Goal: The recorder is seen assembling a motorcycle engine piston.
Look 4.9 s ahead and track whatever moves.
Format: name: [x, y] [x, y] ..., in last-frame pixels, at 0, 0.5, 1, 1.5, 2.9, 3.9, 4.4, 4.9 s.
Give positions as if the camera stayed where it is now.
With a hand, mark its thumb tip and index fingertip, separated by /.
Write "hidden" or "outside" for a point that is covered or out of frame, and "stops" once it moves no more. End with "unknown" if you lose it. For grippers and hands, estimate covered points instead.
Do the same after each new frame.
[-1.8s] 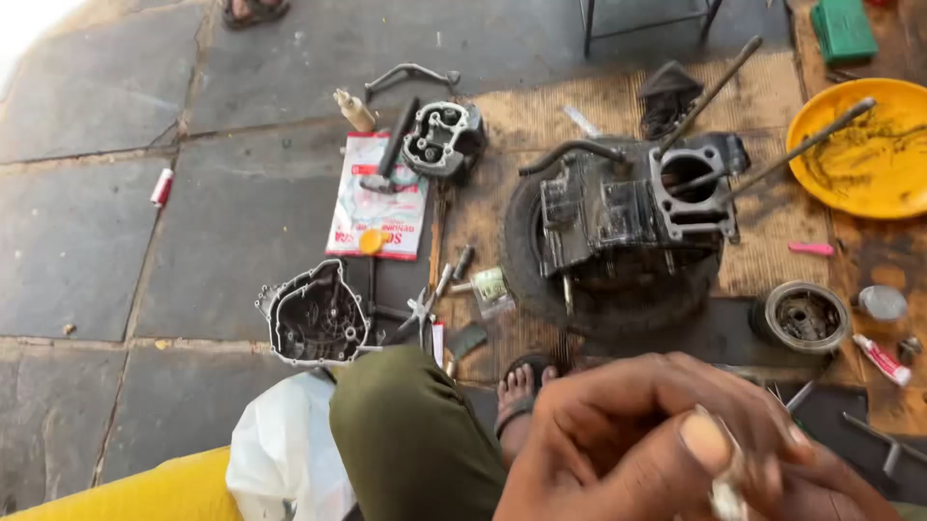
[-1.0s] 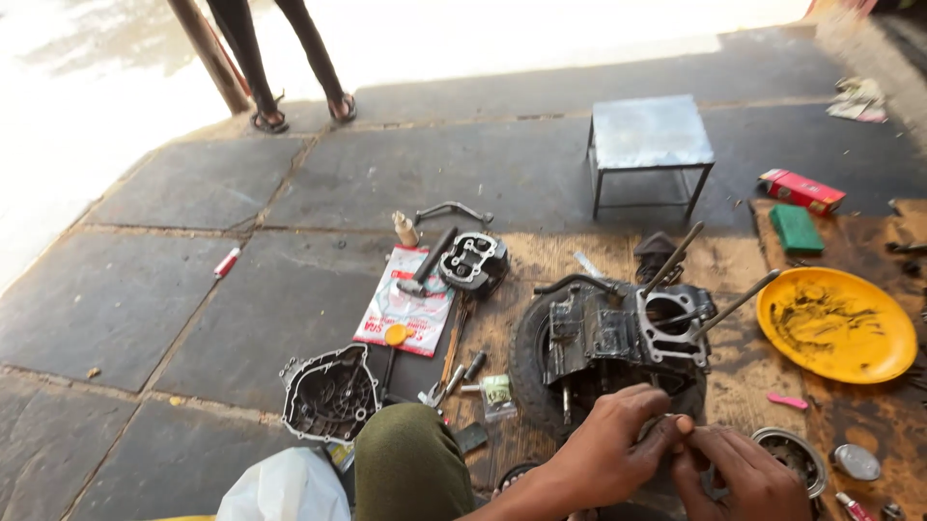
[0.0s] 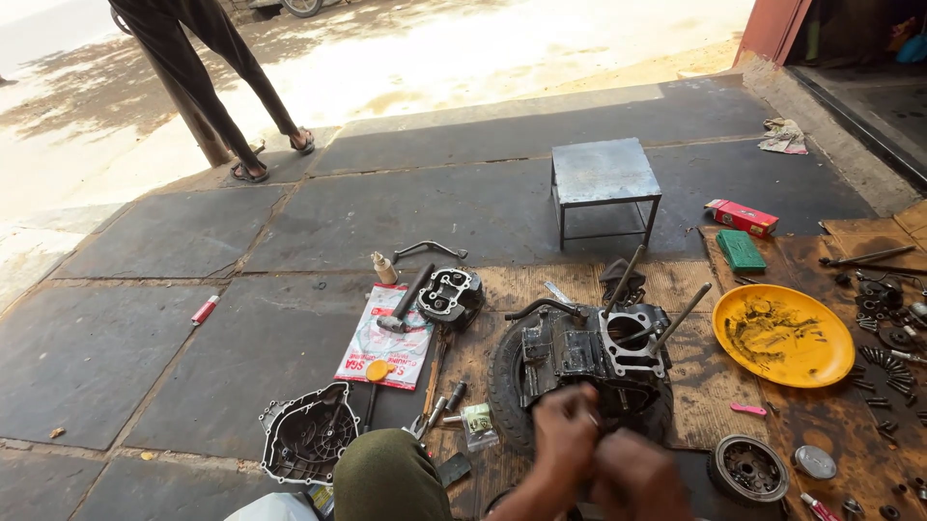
crumpled whitish paper wrapper: hidden [596, 387] [629, 414] [625, 420] [618, 411] [627, 421] [639, 441] [659, 467]
left hand: [584, 381]/[594, 404] [602, 401]/[603, 378] [627, 429]/[630, 411] [617, 427]/[619, 403] [611, 438]/[606, 411] [600, 442]/[595, 445] [615, 445]/[617, 466] [642, 474]/[642, 488]
right hand: [601, 451]/[608, 449] [667, 435]/[663, 434] [651, 418]/[644, 401] [641, 430]/[640, 422] [615, 447]/[602, 460] [627, 456]/[617, 461] [659, 474]/[664, 500] [670, 455]/[664, 437]

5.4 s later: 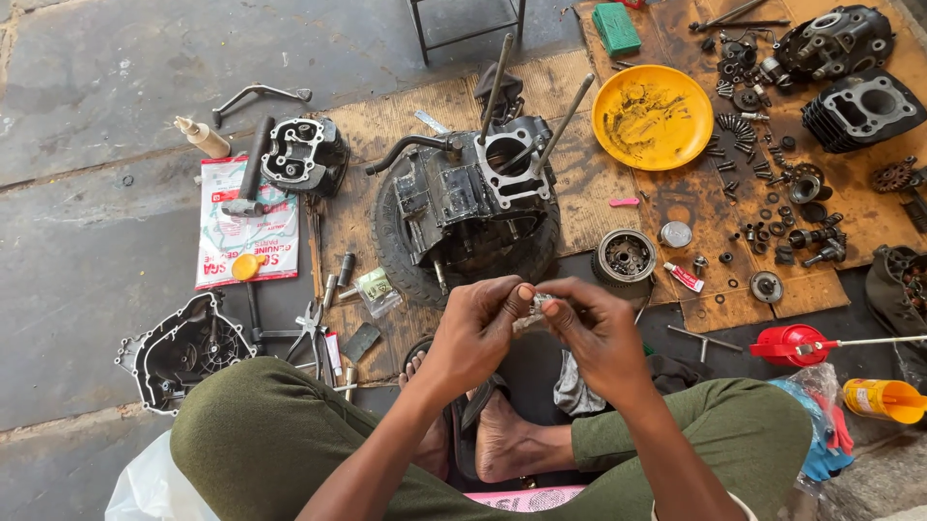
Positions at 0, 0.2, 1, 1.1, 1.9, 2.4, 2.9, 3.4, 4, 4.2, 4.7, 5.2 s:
steel piston pin: hidden hidden hidden hidden [560, 319] [544, 318] [550, 321] [686, 324] [856, 384] hidden hidden hidden
crumpled whitish paper wrapper: [533, 308] [539, 318] [577, 358] [755, 438] hidden hidden hidden hidden hidden hidden hidden hidden
small clear plastic sleeve: hidden hidden hidden hidden [562, 313] [583, 307] [518, 379] stops
left hand: [534, 289]/[525, 316] [539, 293]/[522, 319] [494, 283]/[503, 283] [479, 287]/[489, 271] [553, 328]/[561, 305] [553, 332]/[561, 312] [540, 315]/[541, 316] [649, 305]/[639, 314] [871, 355]/[848, 362] [779, 296]/[784, 300] [594, 240]/[596, 248] [512, 249]/[515, 246]
right hand: [546, 305]/[537, 293] [547, 314]/[531, 311] [569, 312]/[548, 296] [611, 298]/[589, 288] [572, 325]/[576, 315] [590, 305]/[596, 308] [575, 332]/[565, 316] [696, 336]/[688, 329] [845, 397]/[856, 394] [775, 327]/[791, 310] [760, 327]/[750, 331] [802, 324]/[795, 325]

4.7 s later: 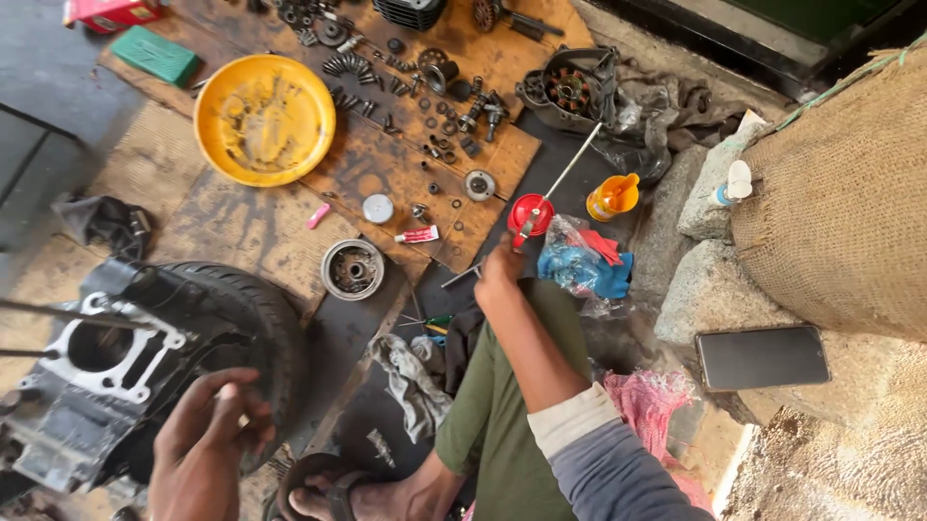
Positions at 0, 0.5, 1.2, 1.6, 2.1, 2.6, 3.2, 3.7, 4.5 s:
red oil can with long spout: [530, 217] [527, 206] [316, 485] outside outside outside outside stops
left hand: [234, 387]/[255, 379] [135, 511]/[153, 485] outside outside outside stops
right hand: [505, 231]/[504, 236] [524, 205]/[525, 204] [381, 463]/[362, 479] outside outside outside outside outside outside

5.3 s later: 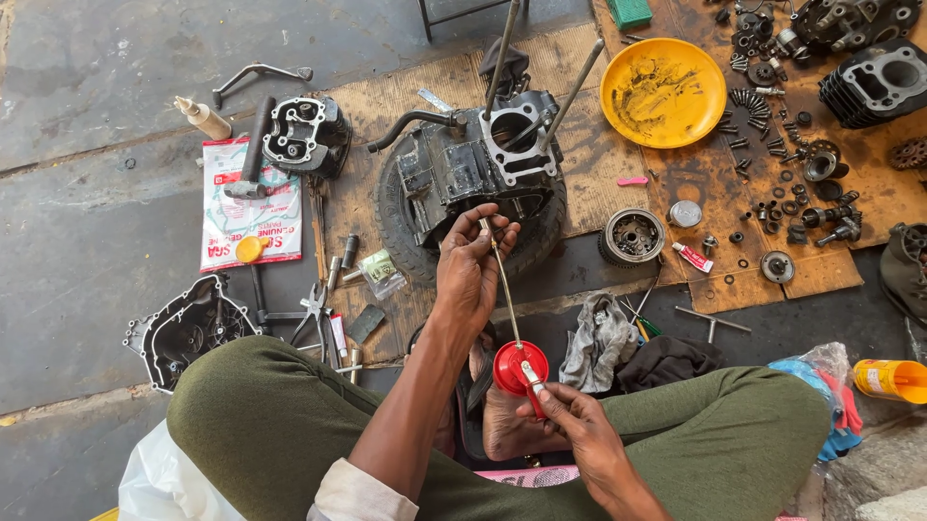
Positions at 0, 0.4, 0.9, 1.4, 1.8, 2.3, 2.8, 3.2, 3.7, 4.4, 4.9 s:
steel piston pin: [485, 227] [485, 227] [490, 229] [493, 230] [493, 228] [487, 224] [502, 231] [523, 242] [543, 250] [700, 262] [708, 198]
red oil can with long spout: [520, 368] [521, 368] [525, 367] [530, 369] [530, 368] [568, 324] [828, 302] [806, 326] [800, 327] [816, 330] [816, 330]
left hand: [487, 228]/[494, 209] [486, 226]/[494, 208] [484, 225]/[495, 203] [485, 227]/[501, 205] [484, 225]/[500, 202] [484, 221]/[496, 198] [498, 224]/[507, 208] [522, 239]/[526, 221] [538, 247]/[549, 229] [714, 260]/[701, 202] [702, 162]/[681, 150]
right hand: [543, 392]/[524, 398] [545, 390]/[525, 400] [554, 388]/[532, 398] [558, 390]/[538, 402] [561, 389]/[538, 401] [626, 356]/[598, 356] [822, 309]/[809, 305] [818, 328]/[819, 320] [813, 333]/[812, 332] [719, 250]/[688, 237] [709, 210]/[705, 204]

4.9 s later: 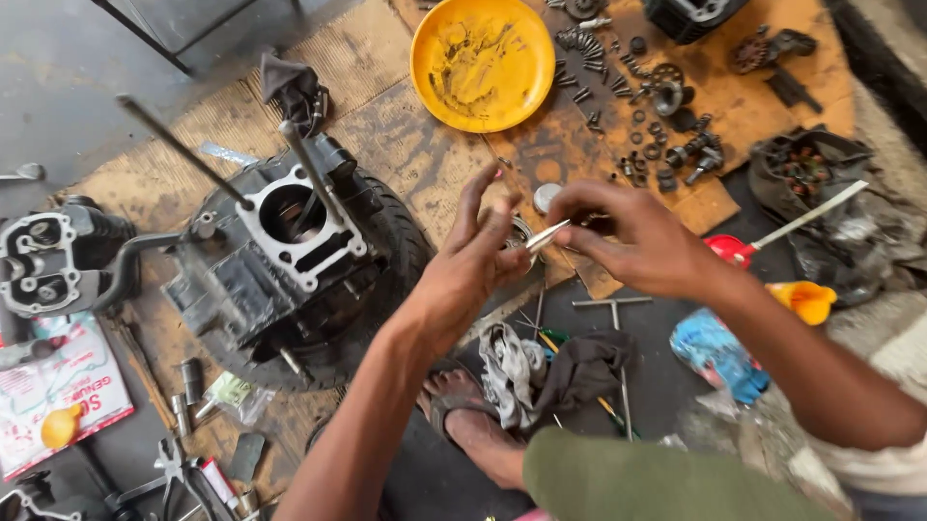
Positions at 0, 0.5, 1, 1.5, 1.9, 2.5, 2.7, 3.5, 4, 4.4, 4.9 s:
steel piston pin: [546, 236] [547, 187] [518, 191] [512, 207] [510, 219] [537, 185] [540, 187] [524, 197] [518, 219] [580, 224] [610, 229]
left hand: [515, 214]/[502, 170] [455, 167]/[461, 144] [453, 155]/[459, 135] [465, 147]/[464, 128] [472, 140]/[470, 119] [474, 144]/[476, 125] [495, 146]/[488, 124] [518, 150]/[496, 118] [509, 156]/[490, 125] [514, 278]/[491, 215] [533, 397]/[541, 376]
right hand: [553, 250]/[549, 235] [558, 189]/[560, 179] [529, 195]/[531, 187] [522, 210]/[521, 204] [525, 217]/[521, 215] [554, 182]/[548, 185] [556, 181]/[550, 184] [537, 195]/[536, 195] [536, 216]/[532, 216] [600, 222]/[590, 224] [628, 228]/[623, 233]

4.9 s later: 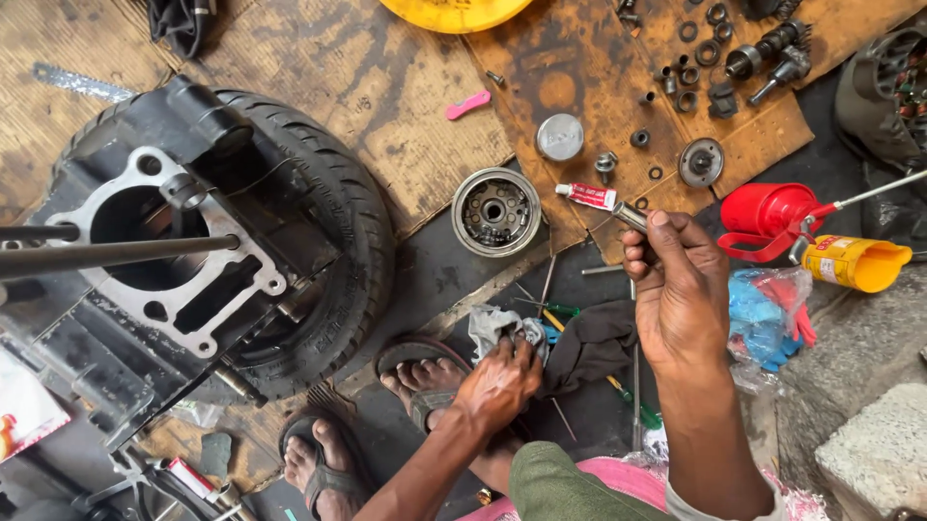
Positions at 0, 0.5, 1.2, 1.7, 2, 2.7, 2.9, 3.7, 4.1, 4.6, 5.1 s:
steel piston pin: [633, 219] [666, 219] [678, 234] [649, 245] [575, 303] hidden hidden hidden hidden hidden outside
silver piston: [561, 137] [561, 137] [554, 195] [548, 252] [412, 413] hidden hidden hidden hidden outside outside
left hand: [522, 381]/[531, 354] [534, 356]/[558, 308] [564, 153]/[595, 90] [548, 297]/[530, 187] [437, 465]/[374, 348] outside unknown
right hand: [659, 222]/[650, 226] [690, 229]/[678, 226] [698, 249]/[690, 241] [669, 260]/[661, 246] [611, 322]/[598, 298] unknown

